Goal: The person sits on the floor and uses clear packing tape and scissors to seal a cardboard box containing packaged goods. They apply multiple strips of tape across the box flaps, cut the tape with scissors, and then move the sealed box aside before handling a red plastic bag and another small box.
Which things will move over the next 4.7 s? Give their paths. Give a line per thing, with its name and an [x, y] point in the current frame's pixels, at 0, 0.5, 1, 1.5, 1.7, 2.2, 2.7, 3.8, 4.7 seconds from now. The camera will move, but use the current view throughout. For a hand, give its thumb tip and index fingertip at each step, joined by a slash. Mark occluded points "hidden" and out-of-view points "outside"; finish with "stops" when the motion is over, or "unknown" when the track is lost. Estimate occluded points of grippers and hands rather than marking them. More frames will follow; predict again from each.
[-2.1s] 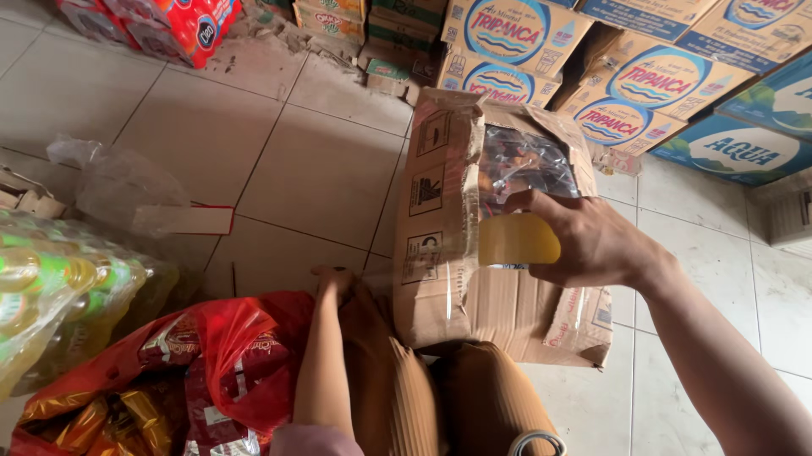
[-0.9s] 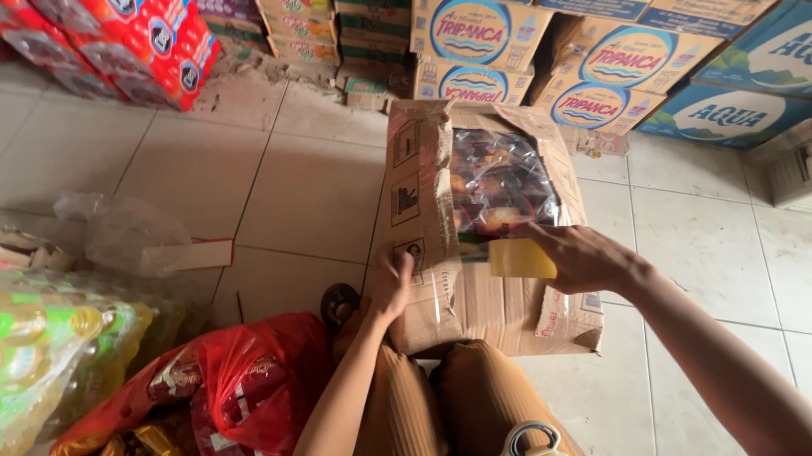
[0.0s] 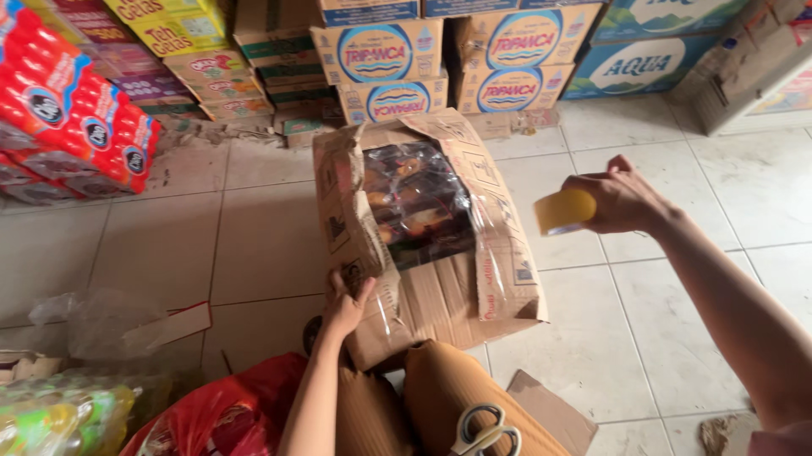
roll of clear packing tape: [563, 212] [574, 212] [551, 222] [565, 232] [534, 236] [548, 235] hidden [548, 262] [548, 262]
white-handled scissors: [480, 437] [480, 437] [480, 437] [480, 437] [480, 437] [480, 437] [480, 437] [480, 437] outside
left hand: [374, 276]/[337, 256] [444, 262]/[436, 230] [472, 238]/[466, 209] [560, 230]/[549, 204] [566, 228]/[554, 209] [577, 225]/[571, 206] [570, 235]/[558, 217] [507, 284]/[490, 249] [431, 298]/[426, 299]
right hand: [573, 226]/[563, 197] [601, 210]/[588, 186] [586, 213]/[560, 197] [561, 222]/[558, 210] [572, 225]/[560, 192] [600, 216]/[592, 194] [567, 220]/[562, 202] [540, 298]/[532, 261] outside

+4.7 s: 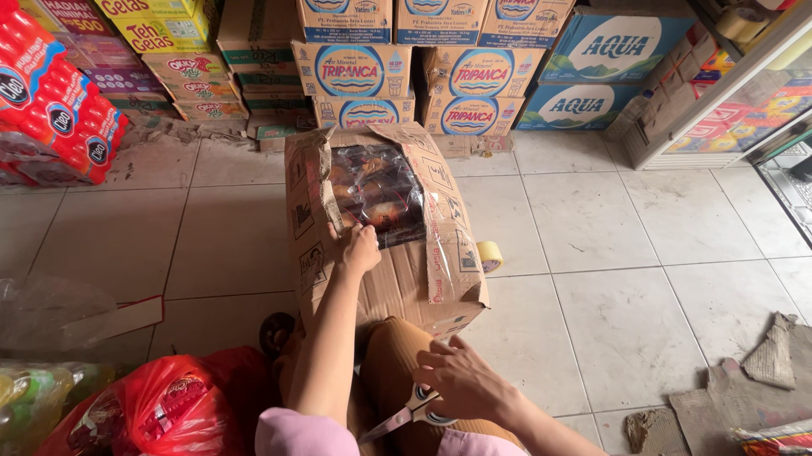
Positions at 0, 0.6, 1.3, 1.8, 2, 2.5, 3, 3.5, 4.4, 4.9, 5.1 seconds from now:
roll of clear packing tape: [488, 256] [488, 256] [488, 256] [488, 256] [488, 256] [481, 246] [567, 241] [506, 207] [296, 319] [343, 328] [340, 330]
white-handled scissors: [412, 410] [473, 308] [529, 268] [521, 255] [505, 253] [497, 249] [501, 242] [504, 203] [398, 361] [397, 401] [397, 401]
left hand: [374, 243]/[370, 245] [396, 231]/[395, 232] [469, 201]/[464, 178] [543, 206]/[537, 192] [549, 228]/[547, 213] [527, 217]/[528, 204] [583, 223]/[580, 198] [543, 187]/[516, 184] [325, 326]/[311, 315] [311, 378]/[332, 347] [306, 374]/[335, 348]
right hand: [433, 406]/[424, 385] [496, 318]/[487, 305] [545, 255]/[534, 278] [535, 242]/[526, 257] [517, 255]/[509, 261] [512, 248]/[503, 252] [505, 234]/[501, 243] [503, 210]/[507, 215] [434, 370]/[426, 355] [394, 382]/[386, 359] [358, 400]/[359, 336]

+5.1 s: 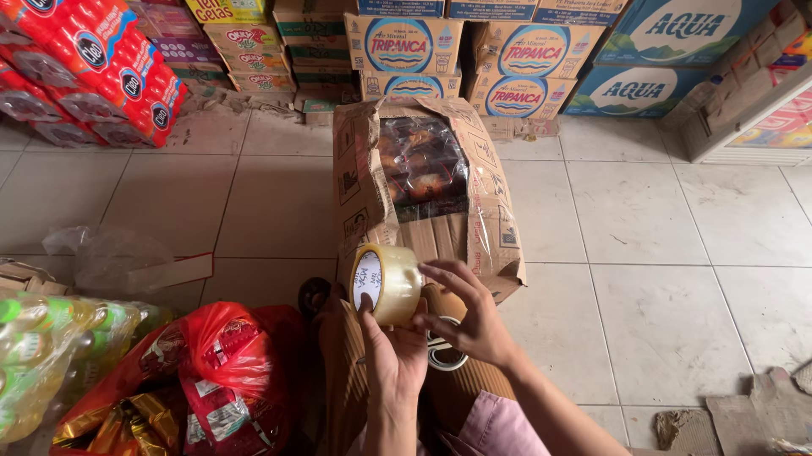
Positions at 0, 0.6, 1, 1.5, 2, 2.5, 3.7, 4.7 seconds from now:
roll of clear packing tape: [384, 284] [384, 284] [388, 290] [393, 284] [389, 215] [466, 106] [507, 138] [494, 142]
left hand: [365, 303]/[389, 287] [370, 305]/[387, 284] [381, 307]/[386, 287] [370, 313]/[383, 281] [419, 194]/[384, 160] [476, 78]/[474, 69] [526, 110]/[529, 90] [505, 116]/[506, 91]
right hand: [416, 321]/[420, 267] [415, 301]/[421, 261] [428, 294]/[427, 258] [433, 269]/[434, 259] [463, 152]/[462, 153] [511, 81]/[506, 85] [528, 138]/[530, 136] [508, 158]/[507, 159]

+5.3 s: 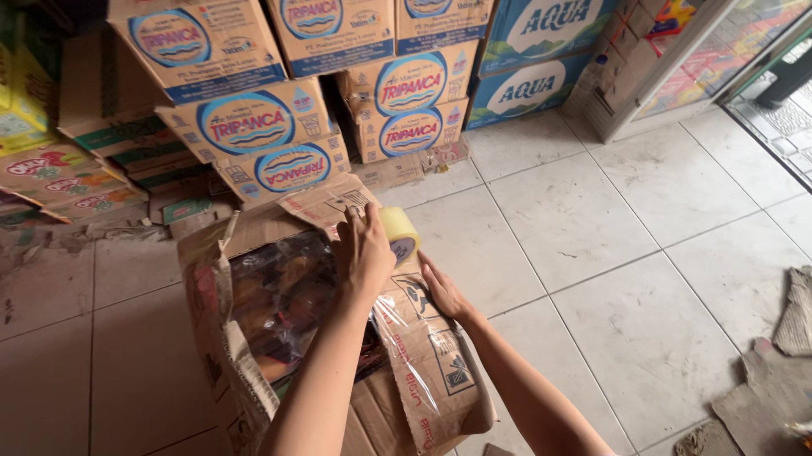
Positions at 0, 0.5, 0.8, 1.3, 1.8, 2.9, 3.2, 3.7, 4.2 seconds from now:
roll of clear packing tape: [397, 237] [326, 276] [288, 287] [214, 308] [114, 397] [124, 401] [77, 432] [88, 442] [84, 427]
left hand: [376, 240]/[367, 206] [309, 257]/[311, 229] [277, 300]/[253, 276] [200, 319]/[180, 280] [66, 406]/[51, 364] [122, 431]/[89, 417] [60, 454]/[18, 439] outside/[47, 439] [61, 442]/[59, 432]
right hand: [426, 267]/[421, 252] [386, 292]/[380, 260] [354, 308]/[357, 264] [327, 339]/[330, 279] [289, 353]/[298, 287] outside/[140, 378] outside/[116, 385] outside/[111, 389] outside/[109, 396]

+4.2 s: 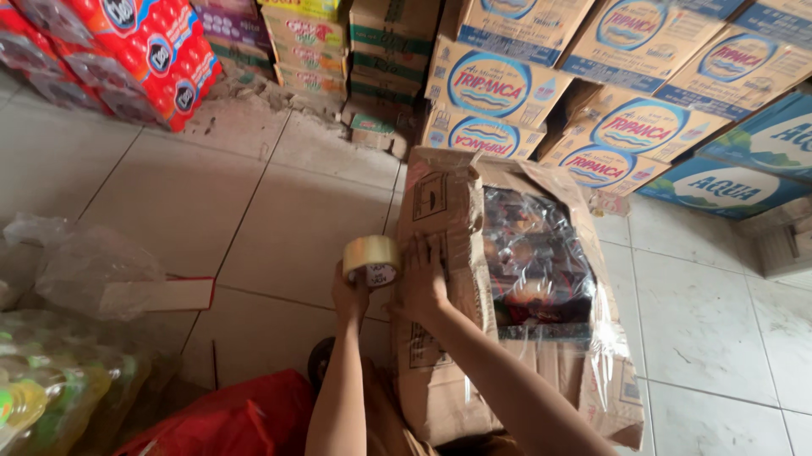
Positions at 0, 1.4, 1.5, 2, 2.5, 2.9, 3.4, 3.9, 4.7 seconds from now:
roll of clear packing tape: [372, 261] [363, 292] [365, 295] [370, 297] [369, 294] [351, 282] [346, 279] [340, 289] [322, 365]
white-handled scissors: hidden hidden hidden outside [461, 388] [387, 367] [372, 323] [373, 318] outside
left hand: [360, 262]/[350, 253] [341, 293]/[334, 274] [345, 298]/[335, 279] [354, 299]/[339, 280] [354, 295]/[338, 270] [329, 275]/[325, 253] [327, 284]/[318, 252] [315, 278]/[311, 260] [289, 379]/[273, 356]
right hand: [388, 310]/[407, 250] outside/[413, 423] outside outside [473, 448]/[464, 438] [387, 346]/[374, 393] [368, 312]/[359, 346] [368, 317]/[360, 336] outside

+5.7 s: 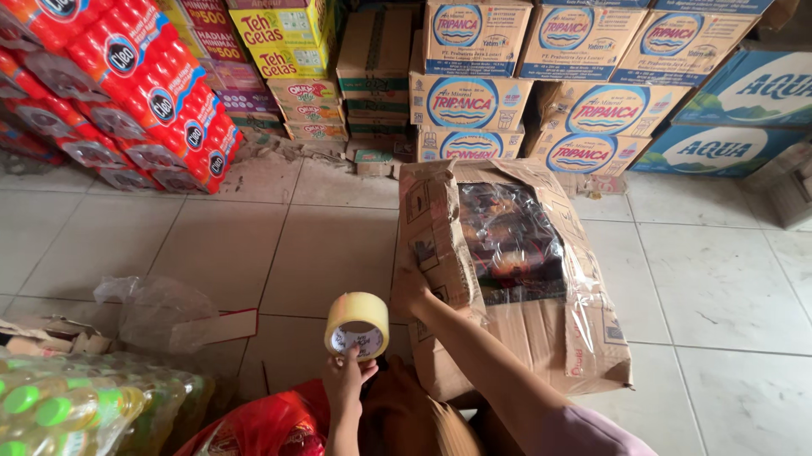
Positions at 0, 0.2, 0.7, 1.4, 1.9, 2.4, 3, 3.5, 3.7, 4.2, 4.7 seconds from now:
roll of clear packing tape: [357, 327] [373, 330] [490, 407] outside [615, 413] [613, 271] [531, 91] [484, 103] [481, 114] [479, 101] [495, 117]
left hand: [355, 345]/[353, 342] [368, 346]/[369, 346] [456, 420]/[427, 385] outside outside/[585, 426] [689, 294]/[611, 269] [542, 117]/[530, 91] [485, 74]/[470, 101] [486, 106]/[466, 118] [477, 87]/[477, 106] [489, 106]/[487, 119]
right hand: [395, 306]/[401, 295] [396, 291]/[390, 283] [556, 431]/[543, 391] [598, 450]/[594, 453] [648, 360]/[641, 359] [634, 189]/[632, 184] [529, 14]/[529, 12] [492, 37]/[494, 35] [492, 32]/[492, 34] [468, 107]/[471, 108] [471, 138]/[471, 137]

